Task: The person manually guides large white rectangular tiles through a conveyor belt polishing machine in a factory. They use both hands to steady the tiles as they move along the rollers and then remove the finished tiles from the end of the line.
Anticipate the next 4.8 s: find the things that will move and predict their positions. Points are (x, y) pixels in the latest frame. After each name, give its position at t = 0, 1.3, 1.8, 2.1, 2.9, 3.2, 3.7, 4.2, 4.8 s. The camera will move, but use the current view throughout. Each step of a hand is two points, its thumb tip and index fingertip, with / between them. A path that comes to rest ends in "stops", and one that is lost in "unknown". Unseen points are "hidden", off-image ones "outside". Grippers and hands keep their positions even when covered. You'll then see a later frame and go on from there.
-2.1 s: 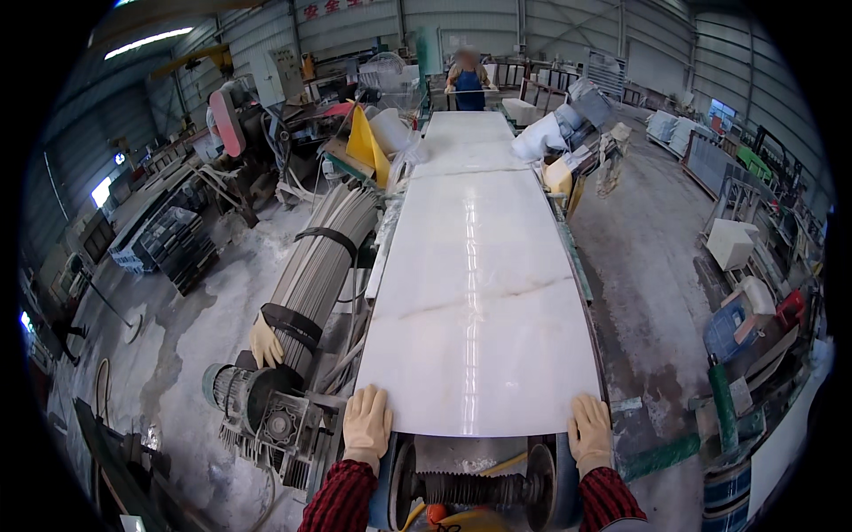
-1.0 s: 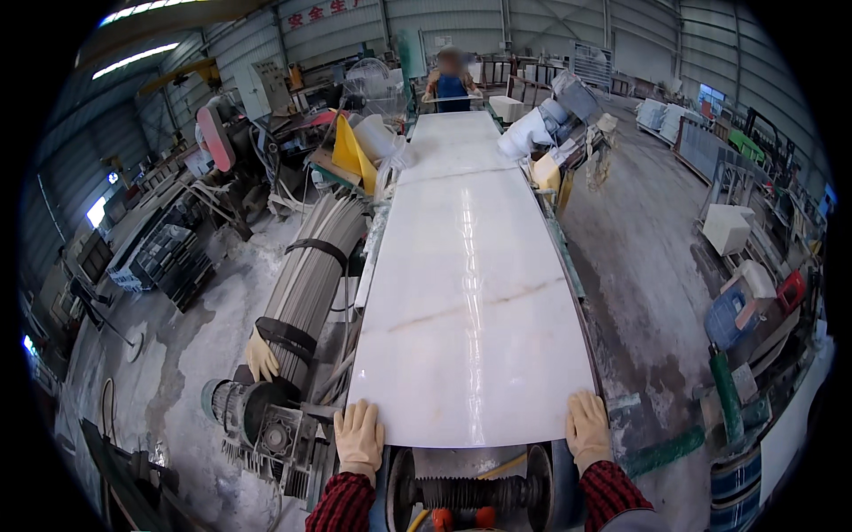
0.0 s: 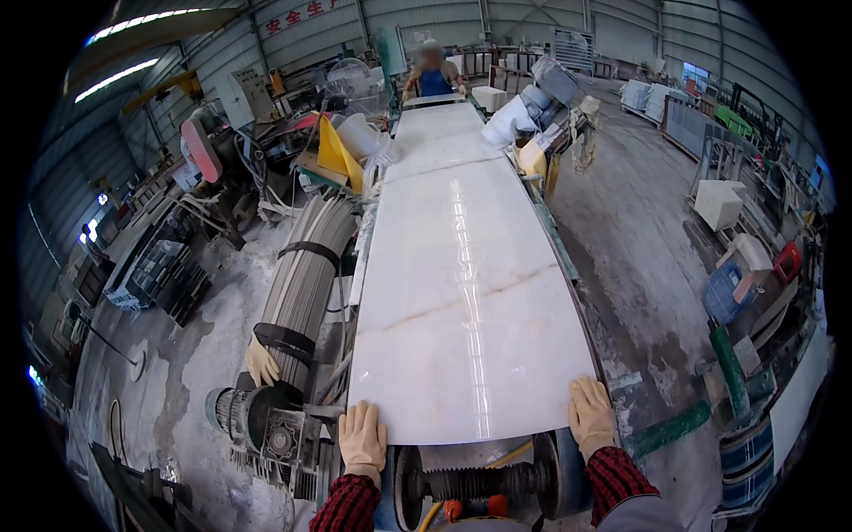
white rectangular polished tile: (473, 379) (473, 385) (473, 388) (474, 390) (475, 393) (474, 395) (474, 398) stops
left hand: (383, 426)/(374, 408) (382, 432)/(374, 414) (382, 434)/(373, 416) (382, 435)/(374, 419) (381, 439)/(373, 420) (381, 440)/(373, 423) (382, 443)/(373, 425) stops
right hand: (574, 402)/(574, 387) (576, 407)/(576, 393) (576, 410)/(576, 394) (576, 412)/(577, 396) (577, 415)/(577, 400) (577, 416)/(578, 401) (577, 419)/(578, 404) stops

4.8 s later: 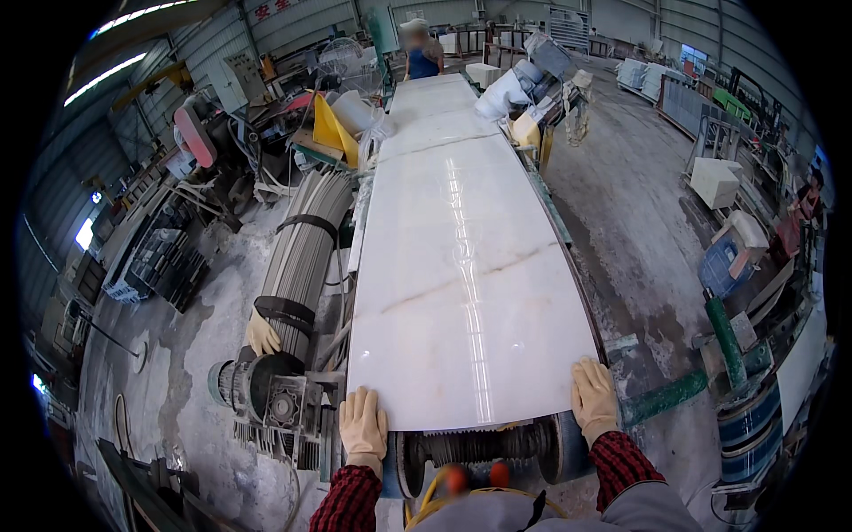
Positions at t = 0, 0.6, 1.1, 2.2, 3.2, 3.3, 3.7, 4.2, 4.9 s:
white rectangular polished tile: (474, 364) (474, 366) (474, 368) (476, 374) (475, 379) (475, 379) (475, 381) (475, 383) (476, 388)
left hand: (382, 411)/(373, 394) (382, 414)/(374, 396) (382, 417)/(373, 399) (381, 422)/(374, 406) (381, 428)/(373, 412) (382, 428)/(373, 412) (382, 430)/(374, 414) (381, 433)/(373, 417) (381, 437)/(373, 420)
right hand: (577, 384)/(577, 370) (578, 387)/(578, 372) (578, 388)/(578, 374) (579, 394)/(580, 380) (580, 400)/(581, 383) (580, 400)/(581, 384) (580, 402)/(582, 386) stops

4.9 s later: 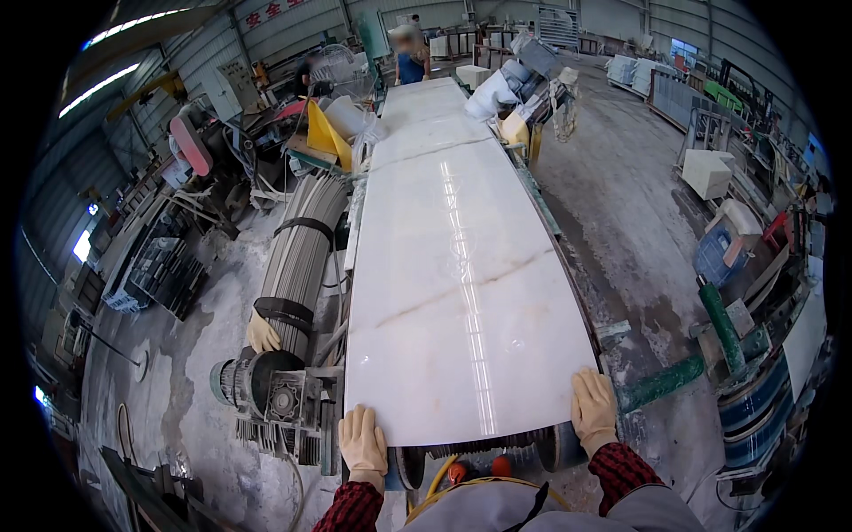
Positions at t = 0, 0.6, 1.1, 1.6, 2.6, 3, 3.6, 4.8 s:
white rectangular polished tile: (471, 378) (473, 379) (473, 384) (472, 387) (472, 395) (474, 393) (474, 389) (478, 431)
left hand: (380, 429)/(372, 413) (384, 422)/(373, 400) (387, 398)/(373, 375) (387, 389)/(374, 367) unknown
right hand: (576, 394)/(577, 380) (566, 391)/(572, 368) (558, 361)/(560, 342) (557, 349)/(558, 332) (553, 327)/(555, 306) (560, 347)/(565, 324) (587, 439)/(600, 418) (503, 473)/(496, 469)

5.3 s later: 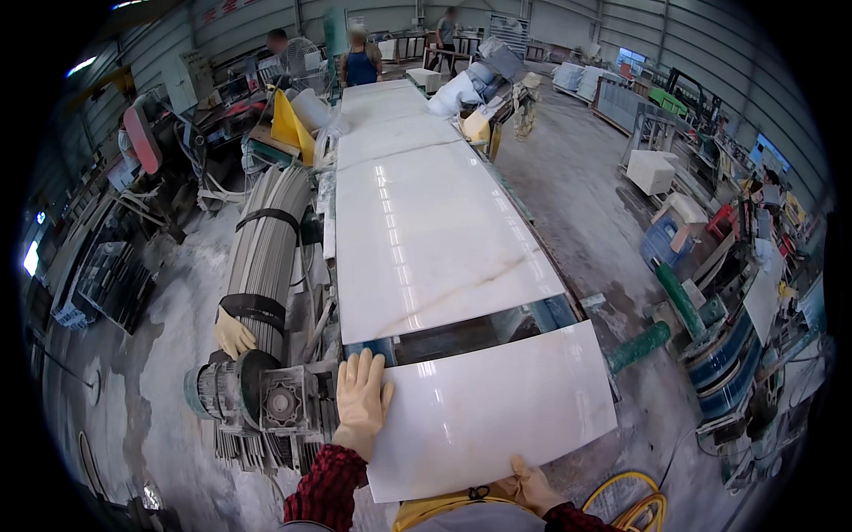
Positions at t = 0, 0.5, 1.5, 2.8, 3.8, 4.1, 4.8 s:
white rectangular polished tile: (493, 414) (497, 421) (716, 380) (791, 317) (788, 310) stops
left hand: (388, 384)/(378, 358) (421, 349)/(422, 338) (565, 349)/(541, 355) (699, 350)/(690, 358) (702, 350)/(694, 361) (691, 363)/(685, 379) (697, 359)/(687, 378)
right hand: (512, 456)/(503, 454) (512, 456)/(502, 454) (626, 416)/(618, 407) (731, 391)/(727, 403) (715, 415)/(703, 423) (710, 418)/(697, 418) (712, 413)/(701, 414)

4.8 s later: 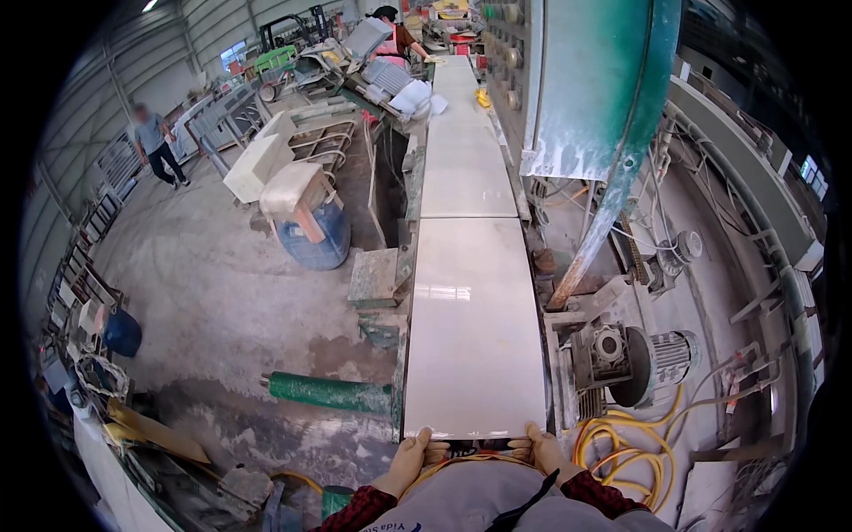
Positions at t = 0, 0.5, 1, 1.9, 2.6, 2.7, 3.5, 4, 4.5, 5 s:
white rectangular polished tile: (474, 318) (472, 306) (468, 304) (436, 334) (467, 332) (464, 339) (440, 345) stops
left hand: (424, 426)/(442, 446) (426, 418)/(443, 437) (435, 412)/(453, 432) (394, 494)/(411, 492) outside outside outside outside unknown
right hand: (528, 421)/(514, 435) (529, 411)/(516, 428) (535, 406)/(523, 421) (471, 390)/(462, 368) (503, 372)/(491, 355) (506, 370)/(497, 351) outside outside outside outside

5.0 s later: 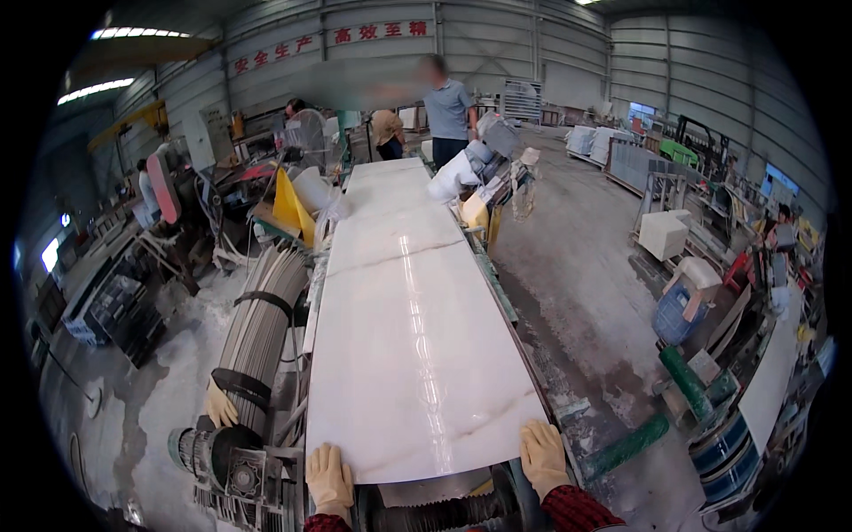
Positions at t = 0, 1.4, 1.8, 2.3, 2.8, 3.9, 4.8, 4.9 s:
white rectangular tile with brown vein: (423, 420) (419, 427) (419, 427) (416, 428) (416, 431) (418, 435) stops
left hand: (344, 465)/(334, 450) (342, 471)/(333, 455) (341, 472)/(334, 459) (341, 475)/(330, 458) (341, 477)/(331, 460) (342, 482)/(331, 465) stops
right hand: (520, 442)/(520, 430) (522, 448)/(522, 436) (523, 449)/(524, 438) (523, 452)/(523, 441) (524, 454)/(524, 443) (526, 459)/(526, 447) stops

